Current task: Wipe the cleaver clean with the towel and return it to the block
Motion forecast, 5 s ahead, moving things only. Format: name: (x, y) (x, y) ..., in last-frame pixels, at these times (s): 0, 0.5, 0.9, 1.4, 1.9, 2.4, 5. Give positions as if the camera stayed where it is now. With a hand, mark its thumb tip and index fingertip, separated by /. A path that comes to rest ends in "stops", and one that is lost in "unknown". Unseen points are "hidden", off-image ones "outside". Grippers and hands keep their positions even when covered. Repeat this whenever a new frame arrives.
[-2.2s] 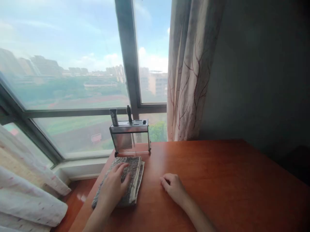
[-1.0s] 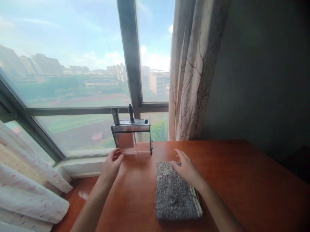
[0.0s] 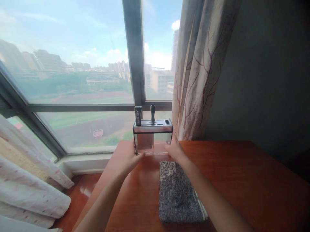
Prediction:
metal and clear knife block: (153, 136) (178, 137) stops
cleaver with dark handle: (144, 135) (167, 137) (167, 137) (167, 137) (167, 137) (167, 136) (166, 162)
right hand: (164, 145)/(166, 135) (190, 145)/(190, 138) (192, 164)/(192, 153) (183, 174)/(181, 162) (183, 173)/(181, 162) (184, 173)/(182, 163) (186, 173)/(184, 162)

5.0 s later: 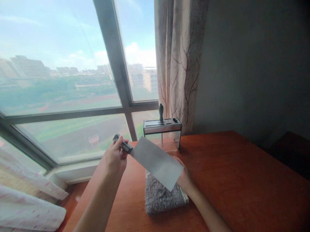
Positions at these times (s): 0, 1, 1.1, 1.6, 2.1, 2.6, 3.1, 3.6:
folded gray towel: (163, 192) (166, 179) (165, 179) (166, 178) (147, 171) (146, 175) (154, 184) (151, 183)
cleaver with dark handle: (152, 160) (153, 184) (152, 184) (145, 190) (141, 172) (139, 169) (140, 173) (143, 182)
left hand: (124, 136)/(122, 140) (134, 155)/(132, 159) (133, 155)/(131, 158) (125, 152)/(128, 158) (130, 146)/(135, 153) (125, 147)/(130, 153) (116, 147)/(126, 151) (132, 150)/(136, 158)
right hand: (173, 169)/(171, 158) (165, 169)/(166, 169) (164, 169)/(163, 172) (174, 167)/(167, 169) (156, 189)/(153, 178) (150, 185)/(155, 159) (152, 179)/(152, 165) (149, 173)/(150, 162)

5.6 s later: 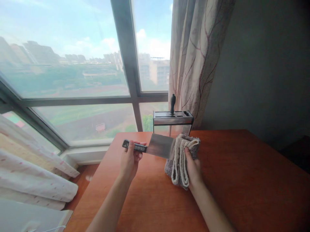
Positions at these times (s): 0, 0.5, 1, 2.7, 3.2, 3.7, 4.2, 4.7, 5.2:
folded gray towel: (182, 160) (187, 159) (187, 162) hidden (182, 164) (182, 164) (183, 171) (174, 179) (176, 176)
cleaver with dark handle: (159, 146) (163, 145) (161, 146) (161, 147) (156, 147) (154, 150) (158, 165) (154, 159) (161, 175)
left hand: (133, 141)/(137, 145) (137, 143)/(142, 145) (133, 141)/(139, 144) (130, 142)/(136, 144) (133, 142)/(136, 144) (126, 140)/(132, 143) (143, 127)/(150, 133) (141, 126)/(147, 131) (157, 132)/(161, 138)
right hand: (185, 148)/(181, 150) (198, 146)/(184, 141) (193, 147)/(182, 145) unknown

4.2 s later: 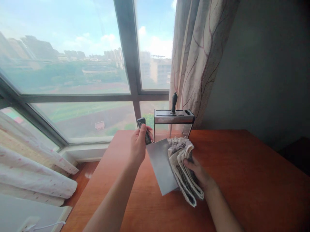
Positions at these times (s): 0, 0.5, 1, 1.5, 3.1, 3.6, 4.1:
folded gray towel: (184, 169) (175, 177) (177, 174) (174, 176) (169, 157) (173, 154) hidden
cleaver with dark handle: (159, 162) (155, 157) (162, 173) (154, 160) (160, 179) (157, 173) (157, 180)
left hand: (144, 125)/(151, 130) (142, 123)/(148, 129) (158, 130)/(163, 136) (143, 125)/(149, 130) (160, 130)/(160, 139) (152, 127)/(155, 137) (158, 129)/(159, 139)
right hand: (183, 160)/(179, 157) (169, 172)/(166, 165) (172, 163)/(170, 159) (168, 169)/(166, 163) (167, 160)/(164, 149) (171, 158)/(172, 143) unknown

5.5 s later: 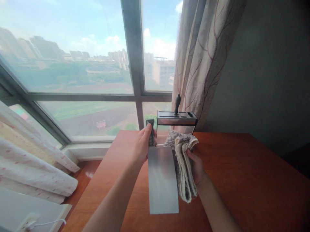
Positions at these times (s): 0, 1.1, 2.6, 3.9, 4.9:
folded gray towel: (183, 162) (173, 172) (172, 177) (177, 182) (172, 175)
cleaver with dark handle: (162, 172) (160, 175) (155, 171) (152, 157) (156, 170)
left hand: (150, 125)/(156, 134) (154, 128)/(158, 136) (146, 125)/(152, 134) (137, 124)/(145, 131) (147, 127)/(153, 135)
right hand: (185, 150)/(175, 154) (167, 161)/(166, 155) (166, 168)/(164, 160) (181, 175)/(170, 164) (166, 168)/(166, 156)

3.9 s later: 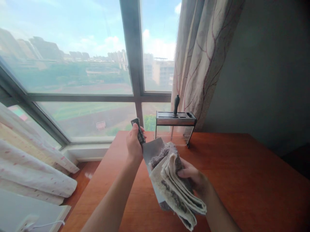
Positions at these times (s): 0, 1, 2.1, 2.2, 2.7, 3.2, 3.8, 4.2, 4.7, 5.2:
folded gray towel: (175, 182) (171, 176) (175, 160) (174, 158) (169, 161) (168, 162) (184, 166) (171, 176) (171, 180) (171, 182)
cleaver with dark handle: (151, 157) (155, 170) (161, 178) (161, 180) (159, 184) (158, 185) (156, 172) (154, 172) (150, 161) (150, 161)
left hand: (136, 125)/(144, 131) (146, 128)/(152, 135) (160, 132)/(161, 137) (162, 132)/(162, 139) (157, 130)/(160, 135) (156, 129)/(159, 134) (141, 124)/(146, 129) (146, 126)/(151, 131) (139, 125)/(144, 128) (139, 125)/(144, 128)
right hand: (179, 175)/(169, 164) (165, 169)/(165, 157) (173, 160)/(174, 143) (173, 162)/(171, 143) (171, 163)/(163, 149) (168, 166)/(160, 150) (187, 155)/(181, 150) (166, 166)/(164, 156) (166, 168)/(164, 162) (164, 167)/(164, 161)

